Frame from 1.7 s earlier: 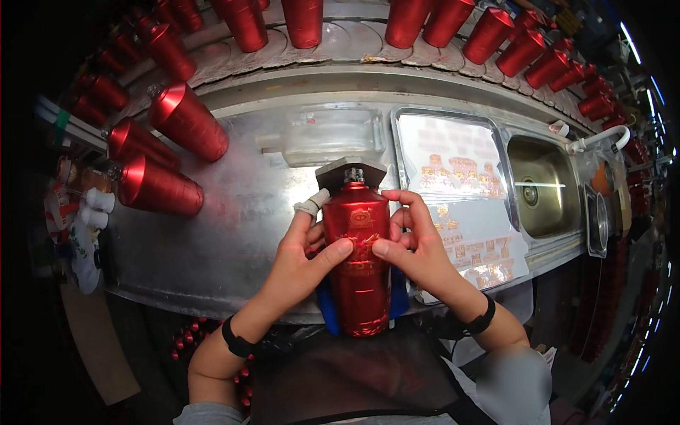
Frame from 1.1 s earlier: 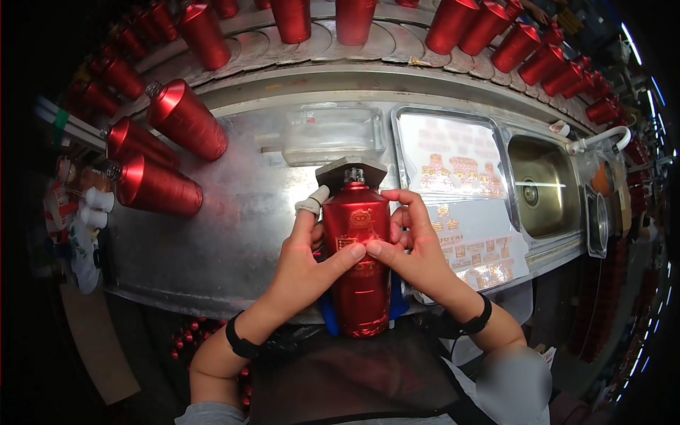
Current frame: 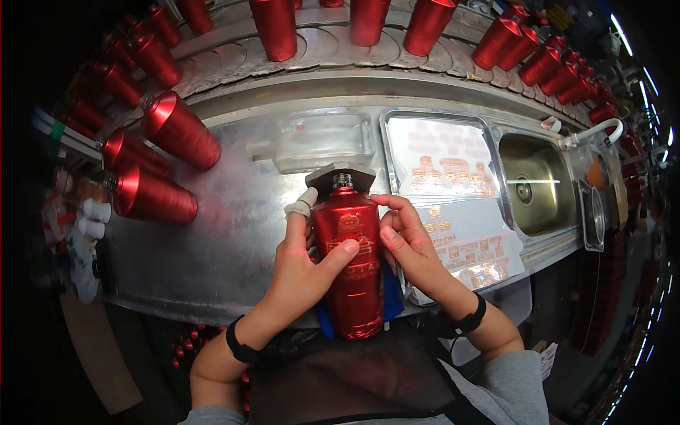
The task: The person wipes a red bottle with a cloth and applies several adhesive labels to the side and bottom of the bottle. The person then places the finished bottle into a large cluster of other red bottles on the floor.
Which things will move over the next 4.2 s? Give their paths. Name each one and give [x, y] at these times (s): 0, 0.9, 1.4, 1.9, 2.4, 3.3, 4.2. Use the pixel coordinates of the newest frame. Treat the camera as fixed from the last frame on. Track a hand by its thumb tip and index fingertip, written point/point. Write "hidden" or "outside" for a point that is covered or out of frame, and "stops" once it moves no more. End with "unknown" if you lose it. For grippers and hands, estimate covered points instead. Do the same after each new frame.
left hand: [354, 244]/[314, 194] [356, 249]/[317, 194] [349, 254]/[317, 197] [348, 253]/[317, 197] [352, 255]/[318, 197] [354, 280]/[318, 211] [350, 276]/[320, 212]
right hand: [373, 238]/[377, 195] [369, 252]/[377, 199] [368, 246]/[376, 199] [366, 241]/[376, 199] [367, 247]/[376, 199] [367, 275]/[383, 203] [386, 259]/[384, 206]

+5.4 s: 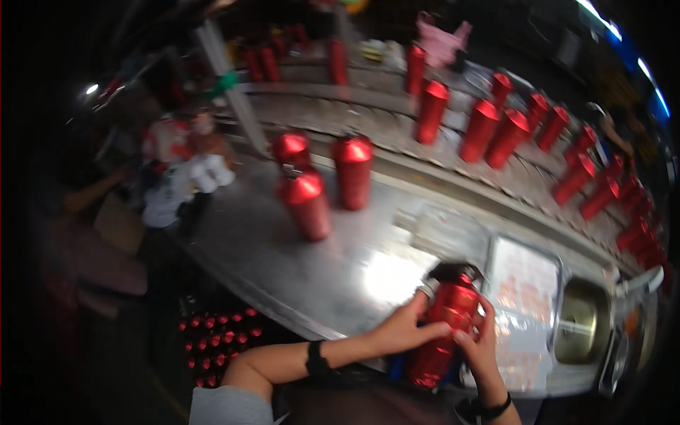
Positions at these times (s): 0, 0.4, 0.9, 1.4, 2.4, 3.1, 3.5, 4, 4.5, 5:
red bottle with gold lettering: [444, 329] [452, 323] [459, 313] [455, 319] [449, 319] [440, 326] [439, 328] [433, 330] [429, 335] [426, 334]
left hand: [445, 328]/[438, 294] [462, 315]/[442, 278] [468, 308]/[447, 274] [462, 305]/[450, 271] [458, 301]/[449, 282] [450, 302]/[441, 283] [447, 303]/[440, 286] [445, 300]/[439, 287] [442, 302]/[438, 288] [437, 303]/[432, 290]
right hand: [453, 333]/[480, 295] [471, 318]/[483, 292] [482, 311]/[488, 294] [483, 304]/[485, 292] [479, 312]/[475, 298] [478, 312]/[466, 303] [477, 312]/[461, 305] [471, 317]/[459, 307] [466, 322]/[456, 304] [464, 320]/[458, 299]

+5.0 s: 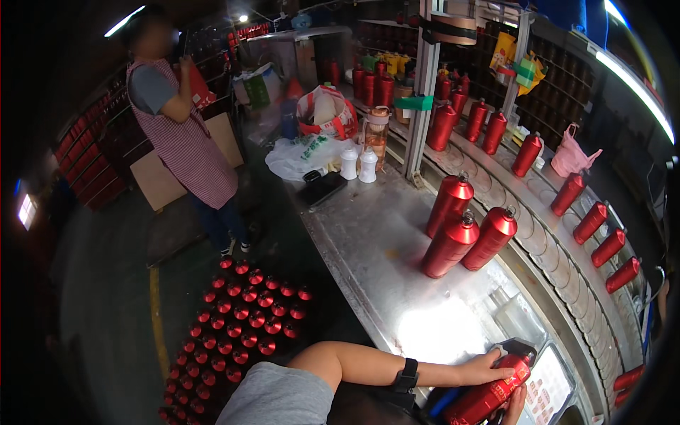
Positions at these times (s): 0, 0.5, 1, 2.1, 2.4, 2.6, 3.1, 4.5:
left hand: [512, 371]/[504, 362] [515, 372]/[502, 364] [514, 372]/[500, 365] [510, 370]/[507, 360] [511, 376]/[505, 353] [511, 378]/[506, 352] [505, 375]/[506, 361] [497, 369]/[500, 356]
right hand: [520, 388]/[517, 374] [521, 388]/[515, 376] [519, 386]/[514, 376] [516, 388]/[513, 375] [509, 384]/[514, 373] [510, 383]/[514, 373] [506, 384]/[514, 372] [509, 379]/[523, 369]

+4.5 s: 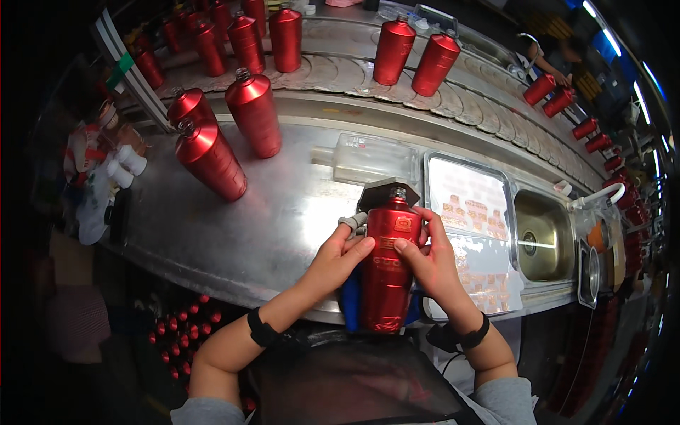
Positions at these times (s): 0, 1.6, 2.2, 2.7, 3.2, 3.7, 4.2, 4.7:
red bottle with gold lettering: [390, 265] [379, 270] [379, 270] [379, 270] [379, 270] [379, 270] [361, 261] [361, 268]
left hand: [371, 240]/[371, 218] [440, 258]/[438, 197] [411, 250]/[420, 216] [385, 322]/[365, 232] [334, 284]/[358, 244] [342, 271]/[415, 238] [327, 263]/[329, 205] [348, 306]/[344, 242]
right hand: [398, 242]/[415, 212] [423, 244]/[426, 239] [397, 242]/[408, 240] [356, 238]/[363, 249] [347, 232]/[359, 233] [374, 242]/[371, 220] [379, 237]/[385, 245] [380, 267]/[395, 241]

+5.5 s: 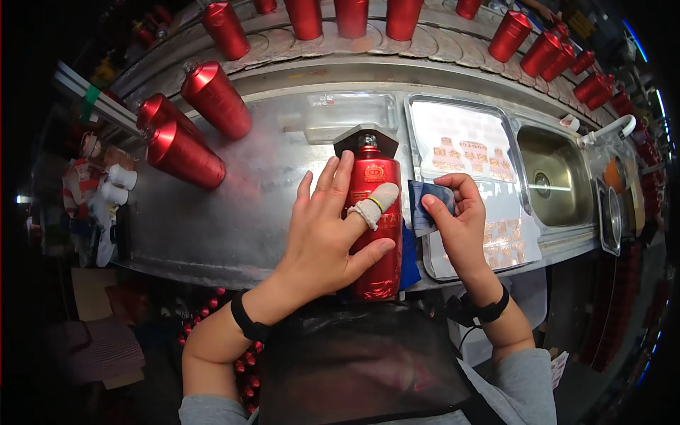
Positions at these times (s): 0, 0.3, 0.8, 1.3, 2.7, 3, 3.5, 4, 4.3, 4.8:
red bottle with gold lettering: [375, 223] [374, 219] [373, 218] [368, 217] [344, 217] [332, 213] [332, 213] [332, 213] [330, 211] [339, 212]
small blue-gray wiping cloth: [430, 206] [430, 210] [408, 218] [426, 198] [397, 153] [357, 203] [354, 210] [352, 216] [384, 220] [409, 215]
left hand: [387, 243]/[385, 191] [394, 249]/[395, 205] [364, 257]/[358, 214] [376, 224]/[382, 182] [339, 207]/[338, 167] [319, 238]/[314, 193] unknown
right hand: [427, 197]/[437, 181] [427, 201]/[435, 185] [403, 219]/[417, 194] [419, 195]/[435, 180] [390, 148]/[399, 112] [358, 202]/[337, 192] [322, 242]/[301, 233] [366, 229]/[348, 212] [377, 218]/[391, 200] [404, 206]/[417, 197]

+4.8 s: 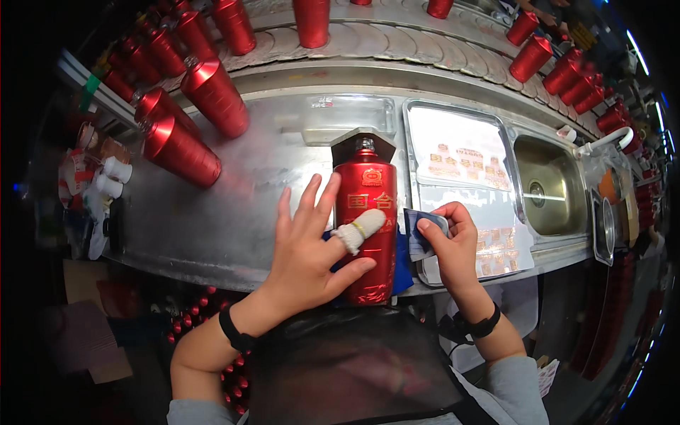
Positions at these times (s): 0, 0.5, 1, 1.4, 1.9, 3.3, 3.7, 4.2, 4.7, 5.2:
small blue-gray wiping cloth: [424, 232] [434, 238] [413, 231] [411, 232] [398, 224] hidden hidden [514, 291] [519, 296] [541, 240]
small gold decal label: hidden hidden hidden hidden hidden [509, 255] [509, 255] [513, 253] [513, 257] [533, 213]
left hand: [370, 261]/[365, 218] [384, 266]/[382, 232] [380, 239]/[381, 200] [368, 203]/[371, 171] [344, 268]/[344, 230] [358, 300]/[345, 208] [359, 302]/[340, 210] stops
right hand: [420, 223]/[433, 215] [434, 228]/[446, 220] [407, 220]/[418, 207] [406, 224]/[418, 211] [408, 246]/[401, 237] [515, 237]/[519, 232] [513, 258]/[521, 263] [517, 256]/[517, 266] [521, 259]/[518, 271] [540, 209]/[544, 215]

